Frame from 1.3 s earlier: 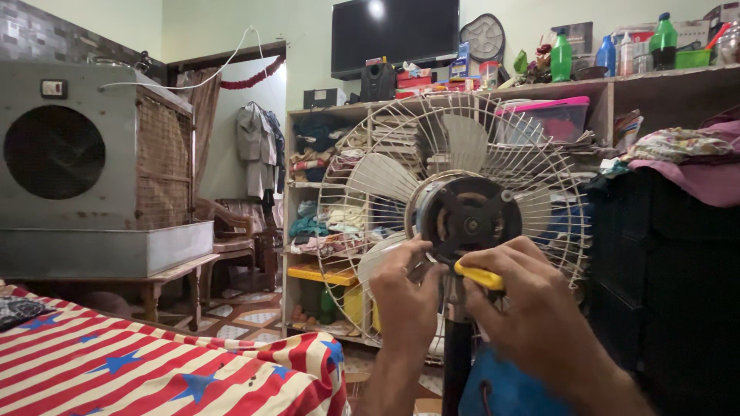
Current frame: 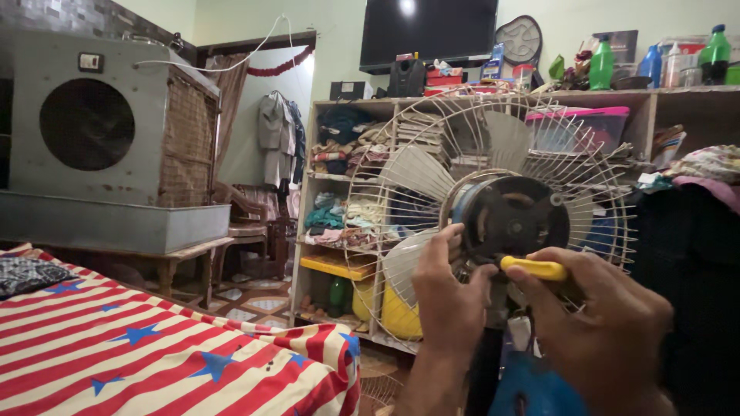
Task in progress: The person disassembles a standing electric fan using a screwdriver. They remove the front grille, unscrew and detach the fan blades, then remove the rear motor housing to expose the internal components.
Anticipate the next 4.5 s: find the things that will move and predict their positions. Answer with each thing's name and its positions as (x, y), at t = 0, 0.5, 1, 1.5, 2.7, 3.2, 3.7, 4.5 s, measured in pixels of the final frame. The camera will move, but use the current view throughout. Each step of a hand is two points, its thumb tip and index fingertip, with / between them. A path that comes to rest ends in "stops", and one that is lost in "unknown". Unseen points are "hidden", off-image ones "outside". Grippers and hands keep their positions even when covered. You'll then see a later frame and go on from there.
standing electric fan: (503, 223) (501, 224) (493, 219) (489, 227) (485, 227) (484, 220) (490, 213) (507, 219)
yellow-handled screwdriver: (526, 268) (524, 270) (515, 261) hidden (492, 257) (510, 257) (530, 257) (632, 255)
left hand: (491, 265)/(460, 224) (494, 268)/(463, 227) (484, 255)/(480, 256) (502, 274)/(445, 220) (497, 272)/(448, 222) (481, 262)/(486, 252) (485, 258)/(481, 243) (485, 257)/(476, 256)
right hand: (515, 272)/(537, 251) (514, 275)/(534, 251) (531, 247)/(517, 259) (543, 230)/(550, 267) (557, 206)/(558, 248) (541, 229)/(552, 257) (526, 262)/(537, 240) (630, 250)/(646, 242)

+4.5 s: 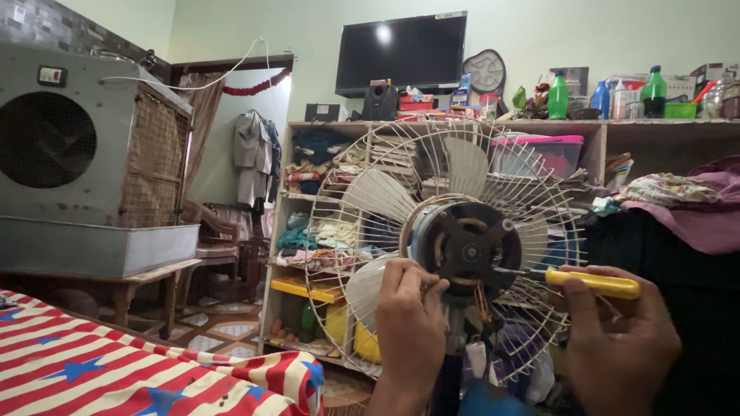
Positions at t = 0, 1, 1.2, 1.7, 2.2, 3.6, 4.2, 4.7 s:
standing electric fan: (460, 245) (458, 247) (459, 247) (461, 247) (459, 248) (459, 254) (471, 251) (522, 255)
yellow-handled screwdriver: (575, 281) (548, 287) (544, 291) (538, 296) (506, 318) (498, 305) (524, 302) (563, 339)
left hand: (440, 283)/(431, 282) (438, 289)/(427, 274) (436, 288)/(436, 278) (438, 283)/(431, 279) (433, 286)/(416, 269) (345, 293)/(305, 301) (416, 312)/(357, 311) (544, 347)/(480, 313)
right hand: (573, 276)/(587, 268) (547, 284)/(562, 273) (543, 288)/(557, 275) (535, 292)/(549, 281) (488, 315)/(504, 299) (461, 329)/(504, 318) (496, 324)/(521, 304) (533, 349)/(536, 345)

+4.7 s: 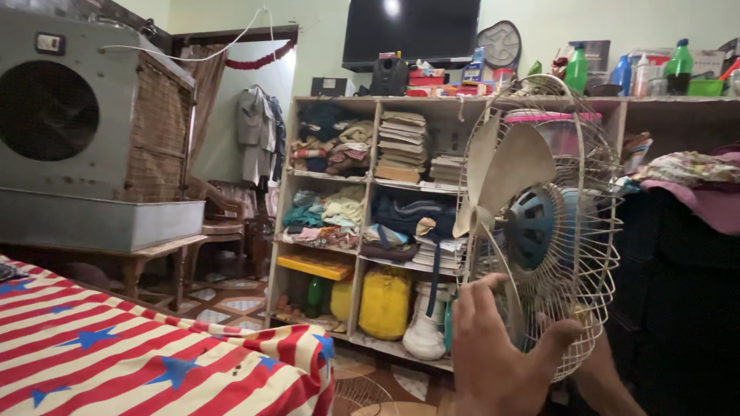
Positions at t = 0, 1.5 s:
standing electric fan: (538, 229) (557, 253)
yellow-handled screwdriver: (578, 313) (638, 328)
left hand: (570, 316)/(500, 284) (488, 307)/(490, 299)
right hand: (547, 323)/(549, 320) (604, 307)/(616, 323)

